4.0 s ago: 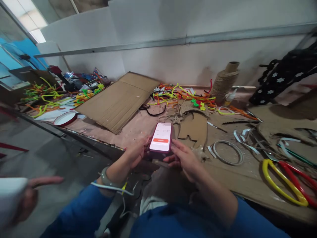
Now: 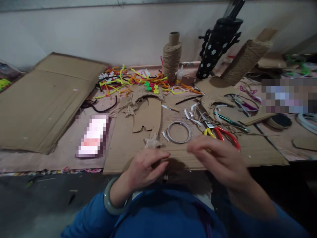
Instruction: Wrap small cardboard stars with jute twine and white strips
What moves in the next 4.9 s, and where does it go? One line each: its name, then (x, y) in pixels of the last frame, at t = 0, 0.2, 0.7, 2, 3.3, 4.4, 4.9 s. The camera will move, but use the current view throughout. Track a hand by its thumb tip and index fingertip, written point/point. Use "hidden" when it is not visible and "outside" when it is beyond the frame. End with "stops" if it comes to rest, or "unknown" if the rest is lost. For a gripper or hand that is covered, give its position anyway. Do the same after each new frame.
thin white tape roll: (179, 132) (179, 132) (178, 132) (181, 134) (182, 132) (186, 128) (186, 128)
small white strip: (165, 137) (165, 137) (169, 134) (162, 170) stops
left hand: (166, 162)/(170, 158) (165, 163)/(170, 158) (159, 155)/(162, 149) (163, 159)/(166, 159) (153, 149)/(161, 137) (142, 153)/(147, 142) (142, 151)/(145, 137)

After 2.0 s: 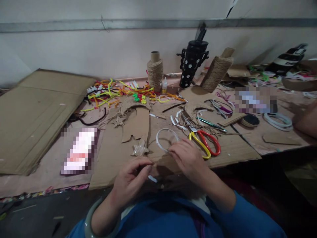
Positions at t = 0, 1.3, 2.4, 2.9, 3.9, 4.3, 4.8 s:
small cardboard star: (141, 149) (147, 151) (139, 149) stops
thin white tape roll: (167, 139) (169, 137) (172, 133) stops
left hand: (150, 165)/(153, 164) (142, 156)/(149, 144) (131, 162)/(135, 150) (131, 160)/(133, 145) (131, 158)/(132, 144) stops
right hand: (172, 151)/(169, 153) (174, 149)/(170, 148) (187, 112)/(187, 113) (171, 112)/(171, 112) (147, 104)/(147, 99) (157, 103)/(157, 99) (203, 109)/(200, 110)

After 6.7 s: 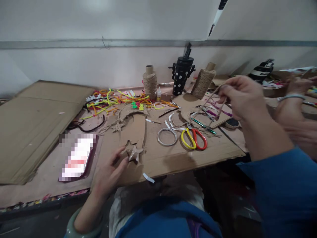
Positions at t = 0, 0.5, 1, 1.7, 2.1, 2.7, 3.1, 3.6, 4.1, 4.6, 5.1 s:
twine-covered cardboard crescent: (185, 115) (185, 115) (185, 115) (185, 115) (185, 115) (185, 115) (185, 115) (187, 113) (162, 124) (144, 127) (143, 133)
length of jute twine: (208, 104) (205, 134) hidden (186, 183) (151, 186) (146, 177) (206, 144) (216, 139) (210, 136) (190, 151) (156, 175)
left hand: (127, 157)/(125, 148) (126, 171)/(124, 156) (178, 227)/(179, 231) (158, 205)/(159, 211) (146, 189)/(150, 194) (144, 183)/(146, 187) (140, 185)/(142, 177) (148, 170)/(148, 168) (161, 142)/(158, 135) (157, 149)/(157, 144) (156, 156)/(159, 155)

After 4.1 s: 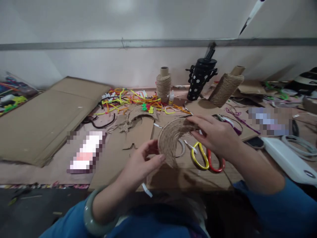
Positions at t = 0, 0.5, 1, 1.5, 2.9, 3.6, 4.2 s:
twine-covered cardboard crescent: (169, 134) (145, 140) (143, 148) (138, 151) (138, 149) (135, 147) (141, 154)
length of jute twine: (227, 175) (192, 175) (161, 175) (176, 192) (155, 184) (157, 194) (158, 203)
left hand: (164, 156)/(163, 146) (158, 164)/(159, 157) (155, 173)/(160, 171) (148, 175)/(154, 164) (147, 166)/(148, 166) (144, 165)/(146, 161) (151, 173)/(153, 167)
right hand: (193, 129)/(187, 119) (174, 161)/(174, 161) (157, 178)/(163, 182) (163, 171)/(167, 184) (153, 183)/(162, 196) (154, 187)/(158, 198) (150, 181)/(161, 193)

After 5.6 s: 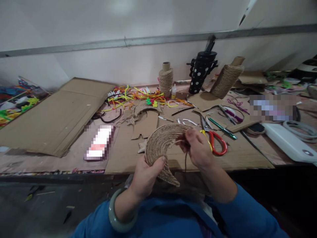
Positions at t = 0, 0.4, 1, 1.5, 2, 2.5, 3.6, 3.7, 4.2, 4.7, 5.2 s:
small cardboard star: (143, 147) (143, 147) (143, 147) (143, 147) (143, 147) (145, 146) (149, 137) (149, 137) (149, 141) (150, 140) (146, 139)
twine-covered cardboard crescent: (159, 138) (156, 144) (152, 119) (147, 113) stops
length of jute twine: (186, 160) (194, 162) (192, 153) (184, 153) (188, 157) (188, 157) (177, 151) (177, 151) (179, 155) (165, 150) (184, 153)
left hand: (165, 156)/(166, 154) (162, 158)/(163, 156) (137, 137)/(136, 130) (129, 143)/(132, 141) (136, 149)/(136, 143) (140, 151)/(144, 138) (147, 134)/(148, 135) (147, 134)/(148, 135) (147, 134)/(147, 137) (149, 138)/(148, 137) (147, 138)/(146, 139)
right hand: (184, 127)/(178, 135) (183, 135)/(179, 133) (181, 118)/(180, 118) (162, 117)/(161, 118) (162, 128)/(162, 130) (154, 143)/(153, 148) (160, 138)/(162, 141) (161, 139)/(163, 142) (162, 143)/(163, 146) (161, 142)/(164, 146) (169, 140)/(167, 140)

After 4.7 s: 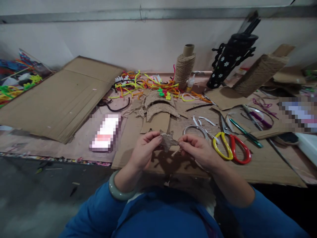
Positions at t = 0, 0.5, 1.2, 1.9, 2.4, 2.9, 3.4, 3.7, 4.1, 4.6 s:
small cardboard star: (167, 141) (163, 140) (164, 143) (165, 144) (165, 145) (165, 144) (167, 145) (168, 146) (166, 144) (159, 140)
length of jute twine: (177, 150) (199, 156) (167, 132) (167, 138) (166, 137) (165, 136) (166, 135) (163, 137) (167, 133) (167, 130)
left hand: (165, 137)/(163, 136) (162, 137)/(159, 137) (164, 140)/(165, 142) (165, 142)/(167, 143) (164, 140)/(169, 142) (164, 139)/(166, 143) (164, 141)/(167, 143) (165, 142)/(169, 143) (164, 139)/(166, 140) (156, 135)/(154, 132)
right hand: (177, 143)/(179, 147) (186, 141)/(182, 140) (167, 138)/(164, 140) (168, 136)/(167, 139) (167, 139)/(167, 141) (167, 137)/(167, 141) (167, 135)/(166, 133) (167, 137)/(163, 138) (174, 127)/(168, 129) (168, 115)/(163, 113)

